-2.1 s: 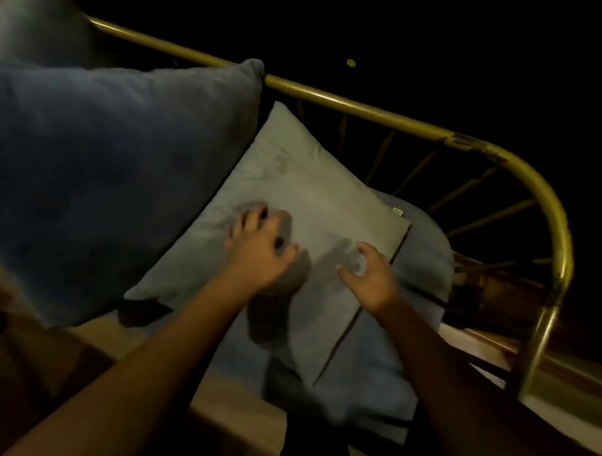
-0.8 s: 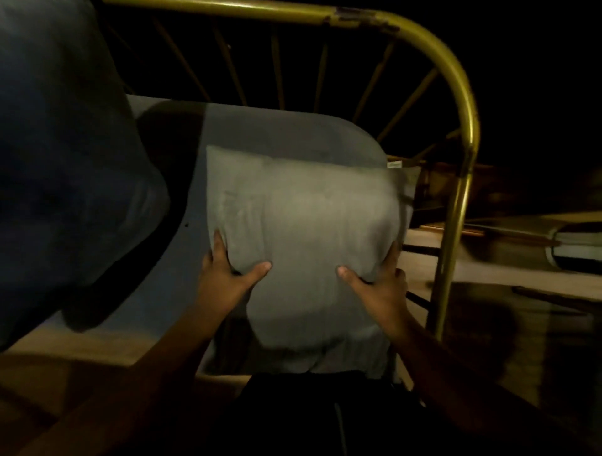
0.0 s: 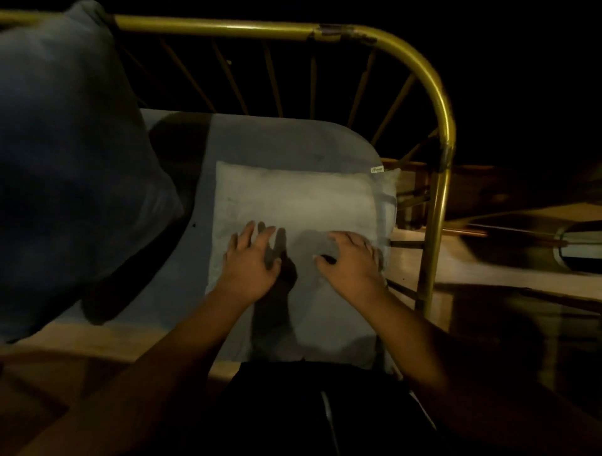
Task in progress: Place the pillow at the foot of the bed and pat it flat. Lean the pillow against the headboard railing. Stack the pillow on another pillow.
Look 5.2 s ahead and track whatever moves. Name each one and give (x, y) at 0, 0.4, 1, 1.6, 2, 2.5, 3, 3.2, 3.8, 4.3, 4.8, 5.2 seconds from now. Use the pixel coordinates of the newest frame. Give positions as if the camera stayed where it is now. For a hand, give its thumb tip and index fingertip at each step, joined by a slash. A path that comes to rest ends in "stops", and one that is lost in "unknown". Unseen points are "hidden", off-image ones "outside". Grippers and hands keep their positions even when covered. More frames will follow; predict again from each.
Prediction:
grey-green pillow: (303, 266) (289, 256) stops
blue velvet pillow: (71, 174) (71, 174) (116, 190) (133, 197) (118, 152) outside (288, 68) (301, 62) (309, 102) (311, 100) (337, 83) (337, 83)
left hand: (279, 258)/(269, 221) (114, 204)/(88, 155) outside outside outside outside outside outside outside (229, 75)/outside (98, 190)/(97, 160) (6, 209)/(7, 187)
right hand: (316, 253)/(330, 228) (169, 171)/(181, 149) outside outside outside unknown

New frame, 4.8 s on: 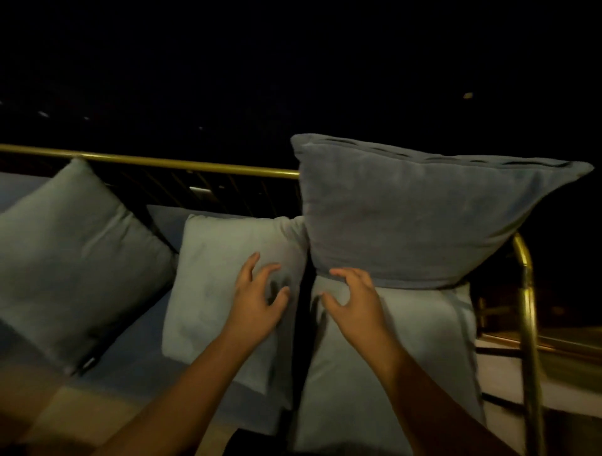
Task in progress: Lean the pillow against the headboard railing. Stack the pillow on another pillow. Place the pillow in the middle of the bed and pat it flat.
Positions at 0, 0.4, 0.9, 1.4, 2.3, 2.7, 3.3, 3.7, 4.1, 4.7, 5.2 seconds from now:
grey-green pillow: (230, 296) (230, 296) (232, 289) (225, 289) (366, 296) (381, 300) (237, 315) stops
grey-green pillow: (75, 263) (75, 263) (75, 263) (75, 263) (75, 263) (75, 263) (75, 263) (64, 258) (86, 264) (137, 274) (177, 309)
left hand: (287, 288)/(281, 266) (182, 293)/(180, 275) (194, 261)/(181, 261) (170, 268)/(169, 273) (306, 310)/(295, 262) (310, 302)/(306, 263) (97, 270)/(101, 256) outside outside (33, 237)/(30, 248) (107, 253)/(101, 252)
right hand: (322, 293)/(329, 272) (234, 297)/(252, 285) (244, 272)/(287, 253) (246, 268)/(288, 252) (415, 308)/(491, 300) (373, 303)/(432, 289) (145, 266)/(162, 245) (60, 227)/(80, 212) (80, 211)/(108, 198) (113, 229)/(151, 214) (162, 266)/(205, 267)

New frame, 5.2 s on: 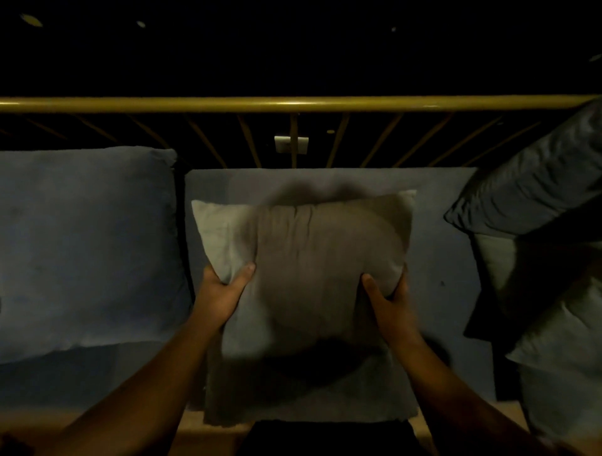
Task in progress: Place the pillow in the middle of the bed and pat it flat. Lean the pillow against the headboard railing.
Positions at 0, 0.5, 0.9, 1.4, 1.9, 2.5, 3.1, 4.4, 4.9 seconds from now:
grey-green pillow: (569, 334) (569, 334) (569, 334) (569, 334) outside outside (436, 175) (309, 142) (309, 160)
grey-green pillow: (309, 301) (295, 310) (320, 305) stops
left hand: (251, 263)/(219, 258) (266, 267)/(230, 247) (349, 254)/(332, 235) outside outside outside (451, 158)/(315, 3) (212, 105)/(116, 34) (210, 185)/(184, 131)
right hand: (362, 272)/(395, 256) (320, 283)/(352, 249) (390, 251)/(390, 252) outside outside outside outside (361, 158)/(423, 88) (369, 216)/(402, 180)

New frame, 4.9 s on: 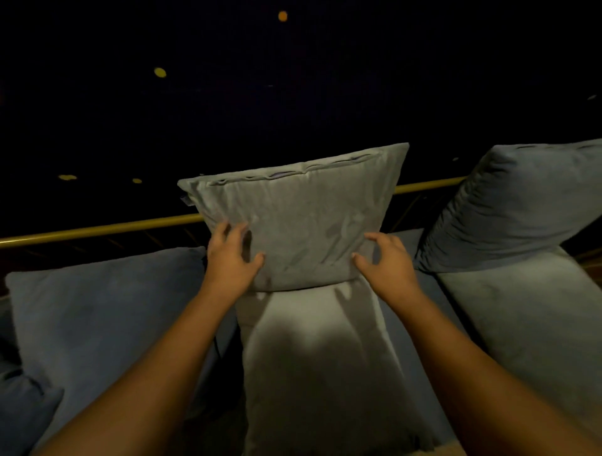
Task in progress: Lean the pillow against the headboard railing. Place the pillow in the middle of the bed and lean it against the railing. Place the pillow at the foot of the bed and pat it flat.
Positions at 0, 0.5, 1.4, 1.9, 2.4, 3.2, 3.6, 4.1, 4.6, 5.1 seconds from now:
blue velvet pillow: (103, 329) (103, 329) (118, 335) (129, 338) (108, 301) (150, 262) (285, 290) (305, 349) (324, 329) (324, 329)
left hand: (262, 252)/(245, 225) (217, 335)/(207, 317) (51, 326)/(26, 331) (52, 325)/(24, 334) outside outside (139, 282)/(114, 243) (257, 322)/(216, 293) (212, 322)/(210, 291) outside
right hand: (354, 253)/(367, 233) (263, 311)/(268, 291) (128, 321)/(174, 301) (143, 309)/(174, 292) (95, 315)/(149, 278) (129, 325)/(221, 284) (334, 359)/(422, 335) (363, 337)/(422, 329) (254, 329)/(280, 302) outside/(25, 332)

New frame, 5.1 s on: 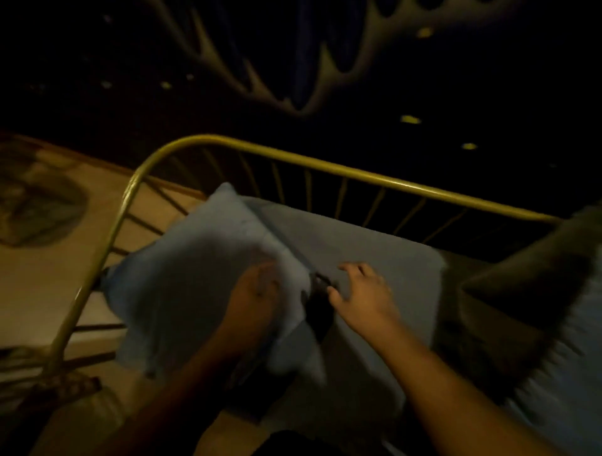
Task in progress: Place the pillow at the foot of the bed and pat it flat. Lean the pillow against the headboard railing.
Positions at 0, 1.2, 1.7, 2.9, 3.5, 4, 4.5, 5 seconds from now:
blue velvet pillow: (569, 367) (569, 367) (569, 367) (569, 367) (569, 367) (543, 389) (531, 316) (343, 189)
blue velvet pillow: (202, 287) (193, 284) (185, 306) (308, 317) stops
left hand: (275, 278)/(277, 264) (151, 306)/(118, 320) (141, 337)/(130, 359) (345, 289)/(329, 256) outside outside/(581, 320) outside/(549, 279) (258, 161)/(230, 143)
right hand: (329, 287)/(339, 264) (225, 234)/(241, 221) (191, 252)/(209, 227) (373, 287)/(379, 265) outside outside outside (456, 250)/(548, 204)

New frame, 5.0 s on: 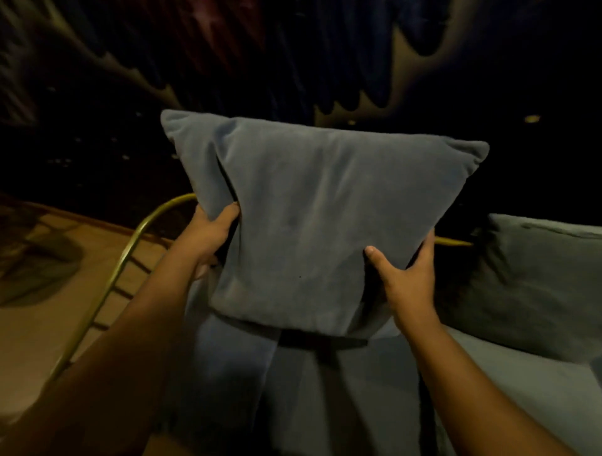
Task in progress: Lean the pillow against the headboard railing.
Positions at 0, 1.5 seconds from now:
blue velvet pillow: (310, 226) (225, 213)
left hand: (241, 195)/(223, 187) (191, 194)/(177, 177)
right hand: (368, 246)/(422, 216) (239, 213)/(252, 182)

